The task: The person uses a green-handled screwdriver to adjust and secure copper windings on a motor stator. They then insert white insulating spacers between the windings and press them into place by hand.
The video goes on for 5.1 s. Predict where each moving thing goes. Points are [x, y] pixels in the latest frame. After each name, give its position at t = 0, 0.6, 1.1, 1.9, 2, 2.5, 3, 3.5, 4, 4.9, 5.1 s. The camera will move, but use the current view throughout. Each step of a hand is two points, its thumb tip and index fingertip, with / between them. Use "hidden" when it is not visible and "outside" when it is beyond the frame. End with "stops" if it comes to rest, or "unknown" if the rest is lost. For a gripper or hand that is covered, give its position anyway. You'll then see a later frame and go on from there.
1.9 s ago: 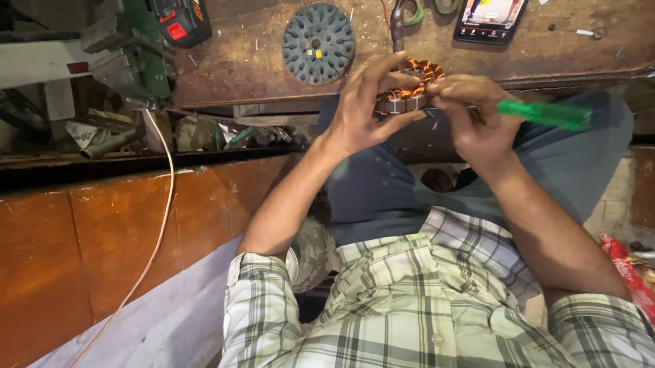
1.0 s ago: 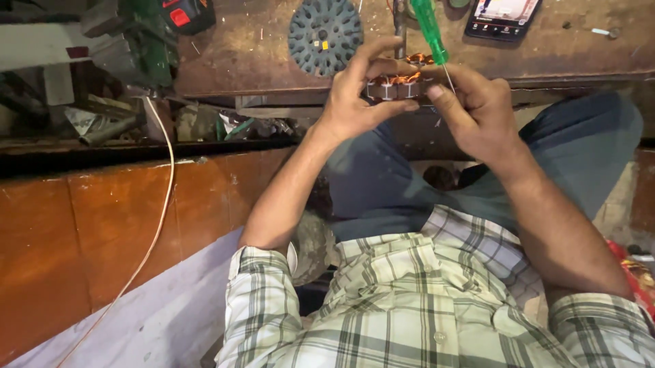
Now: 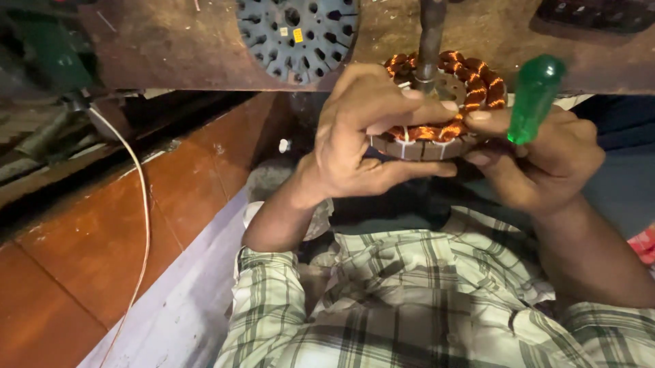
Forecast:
motor stator with copper windings: [440, 104] [442, 103] [466, 97] [452, 90] [451, 95] [443, 93] [443, 91] [448, 88] [460, 79] [500, 99] [523, 109]
green-handled screwdriver: [532, 104] [531, 121] outside [491, 288] [485, 263] hidden hidden hidden hidden [491, 250] [499, 250]
white insulating spacer: hidden hidden hidden hidden hidden hidden hidden hidden [470, 91] [517, 110] [525, 116]
left hand: [447, 173]/[406, 98] [444, 181]/[420, 120] [453, 149]/[443, 108] [451, 96]/[440, 70] [437, 103]/[437, 72] [420, 107]/[426, 83] [427, 105]/[430, 73] [428, 104]/[433, 68] [442, 98]/[444, 56] [490, 119]/[490, 87] [507, 132]/[516, 100]
right hand: [476, 138]/[479, 112] [468, 151]/[476, 125] [590, 148]/[587, 155] [492, 171]/[471, 144] [475, 138]/[447, 132] [464, 108]/[446, 120] [461, 109]/[445, 122] [466, 104]/[449, 121] [484, 106]/[464, 118] [535, 118]/[518, 122] [544, 124]/[531, 129]

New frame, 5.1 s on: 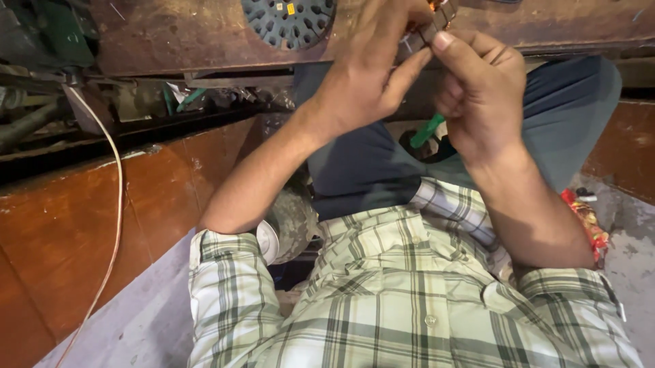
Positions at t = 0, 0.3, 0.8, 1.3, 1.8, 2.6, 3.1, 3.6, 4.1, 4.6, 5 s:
motor stator with copper windings: [430, 25] [431, 24] [435, 1] [431, 5] outside outside outside outside outside stops
green-handled screwdriver: [430, 128] [424, 125] [446, 112] [581, 8] outside stops
white insulating spacer: [434, 37] [445, 40] [448, 43] [450, 46] hidden hidden [411, 44] [411, 39] [415, 32] [410, 27] [407, 26]
left hand: [425, 51]/[423, 13] [427, 46]/[422, 12] [431, 34]/[427, 23] [425, 48]/[451, 26] [418, 35]/[421, 5] [402, 44]/[408, 21] [402, 45]/[407, 17] [403, 45]/[408, 17] [410, 44]/outside [409, 41]/outside [404, 37]/outside
right hand: [446, 39]/[440, 49] [460, 49]/[455, 56] [443, 38]/[439, 35] outside [428, 48]/[432, 32] [420, 55]/[423, 44] [412, 58]/[417, 37] [412, 46]/[417, 28] [419, 35]/[422, 15] [420, 36]/outside [417, 41]/[419, 4]

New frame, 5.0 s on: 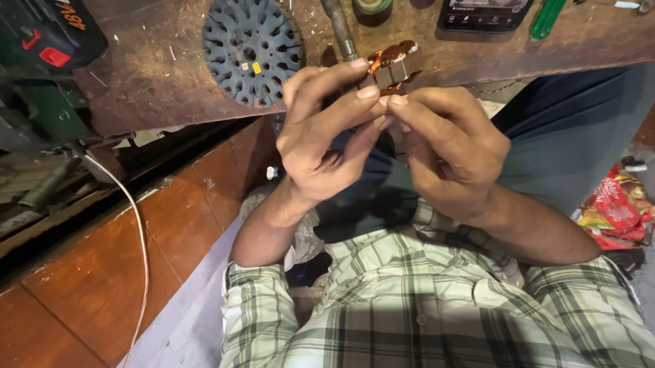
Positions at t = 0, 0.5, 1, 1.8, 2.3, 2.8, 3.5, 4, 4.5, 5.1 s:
motor stator with copper windings: [389, 70] [367, 83] [376, 91] [371, 85] [366, 85] [370, 85] [373, 98] [371, 95] stops
white insulating spacer: [387, 116] [394, 109] [400, 115] [382, 99] [376, 100] [378, 99] [381, 123] [382, 135] hidden hidden
left hand: [386, 118]/[370, 93] [380, 132]/[331, 72] [358, 115]/[368, 65] [368, 118]/[357, 66] [363, 107]/[355, 69] [366, 111]/[360, 67] [376, 138]/[369, 85] [381, 157]/[369, 105] [382, 150]/[359, 108] [382, 152]/[357, 105]
right hand: [402, 119]/[396, 99] [412, 114]/[409, 108] [407, 113]/[400, 124] [390, 107]/[383, 103] [384, 109]/[378, 107] [391, 111]/[374, 106] [383, 120]/[399, 74] [378, 142]/[393, 99] [377, 146]/[391, 102] [380, 138]/[392, 96]

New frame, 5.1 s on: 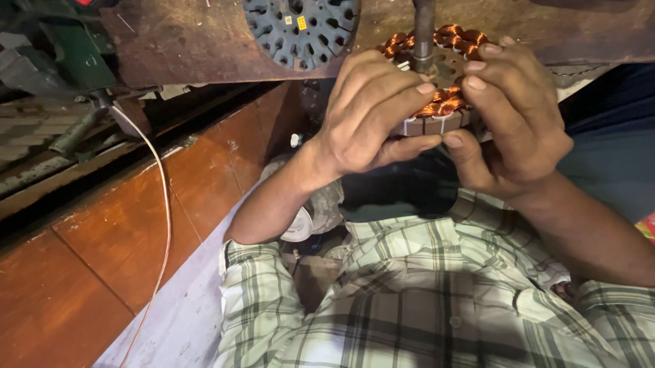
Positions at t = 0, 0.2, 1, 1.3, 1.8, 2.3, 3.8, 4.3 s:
motor stator with copper windings: [438, 80] [439, 80] [447, 84] [441, 85] [430, 84] [445, 83] [442, 94] [448, 94]
left hand: [442, 146]/[424, 89] [444, 143]/[425, 86] [429, 114]/[441, 76] [435, 132]/[425, 73] [426, 126]/[408, 85] [451, 152]/[428, 71] [443, 123]/[441, 85] [451, 126]/[441, 102]
right hand: [443, 130]/[468, 81] [447, 127]/[473, 75] [453, 103]/[490, 38] [449, 112]/[488, 45] [447, 125]/[483, 57] [454, 98]/[498, 30] [464, 87]/[479, 57] [458, 81]/[478, 55]

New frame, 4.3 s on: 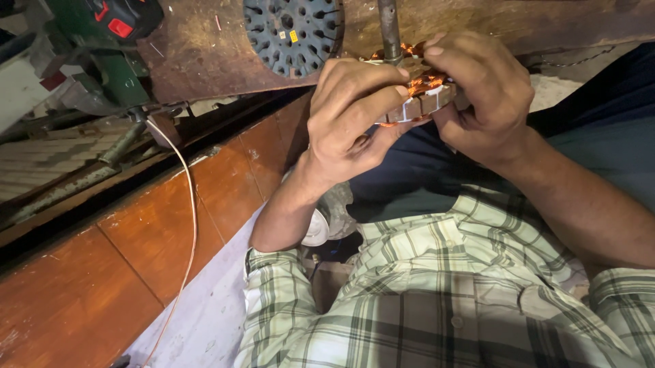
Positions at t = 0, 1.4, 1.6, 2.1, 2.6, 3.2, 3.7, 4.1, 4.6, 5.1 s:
motor stator with copper windings: [414, 87] [409, 88] [414, 88] [437, 80] [432, 80] [432, 81] [423, 81] [415, 80] [421, 83] [429, 79]
left hand: [420, 116]/[402, 93] [406, 113]/[402, 85] [411, 109]/[409, 80] [416, 103]/[412, 69] [420, 111]/[412, 84] [415, 111]/[413, 90] [414, 112]/[399, 91] [410, 109]/[391, 85] [430, 109]/[424, 83] [442, 117]/[428, 75]
right hand: [429, 77]/[434, 51] [411, 113]/[432, 54] [413, 109]/[435, 47] [444, 99]/[491, 16] [455, 77]/[474, 24] [456, 70]/[469, 18] [450, 73]/[464, 22] [447, 80]/[456, 26] [445, 82]/[451, 29] [448, 86]/[459, 28]

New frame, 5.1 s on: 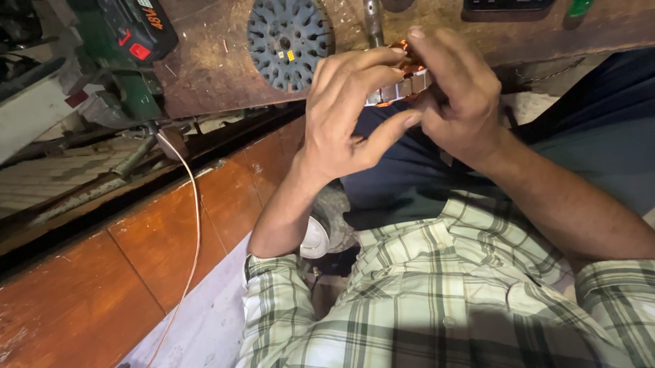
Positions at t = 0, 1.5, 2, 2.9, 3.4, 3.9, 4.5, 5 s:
motor stator with copper windings: [399, 80] [404, 74] [406, 74] [403, 75] [410, 73] [408, 81] [415, 75] [406, 73]
left hand: [410, 110]/[394, 72] [409, 103]/[399, 74] [409, 102]/[399, 76] [398, 91]/[388, 62] [412, 104]/[397, 52] [401, 99]/[393, 66] [395, 98]/[401, 62] [398, 93]/[391, 56]
right hand: [420, 89]/[420, 36] [422, 78]/[422, 32] [418, 85]/[436, 33] [549, 19]/outside [466, 93]/[493, 66] [434, 83]/[462, 60] [491, 63]/[513, 15] [538, 15]/outside

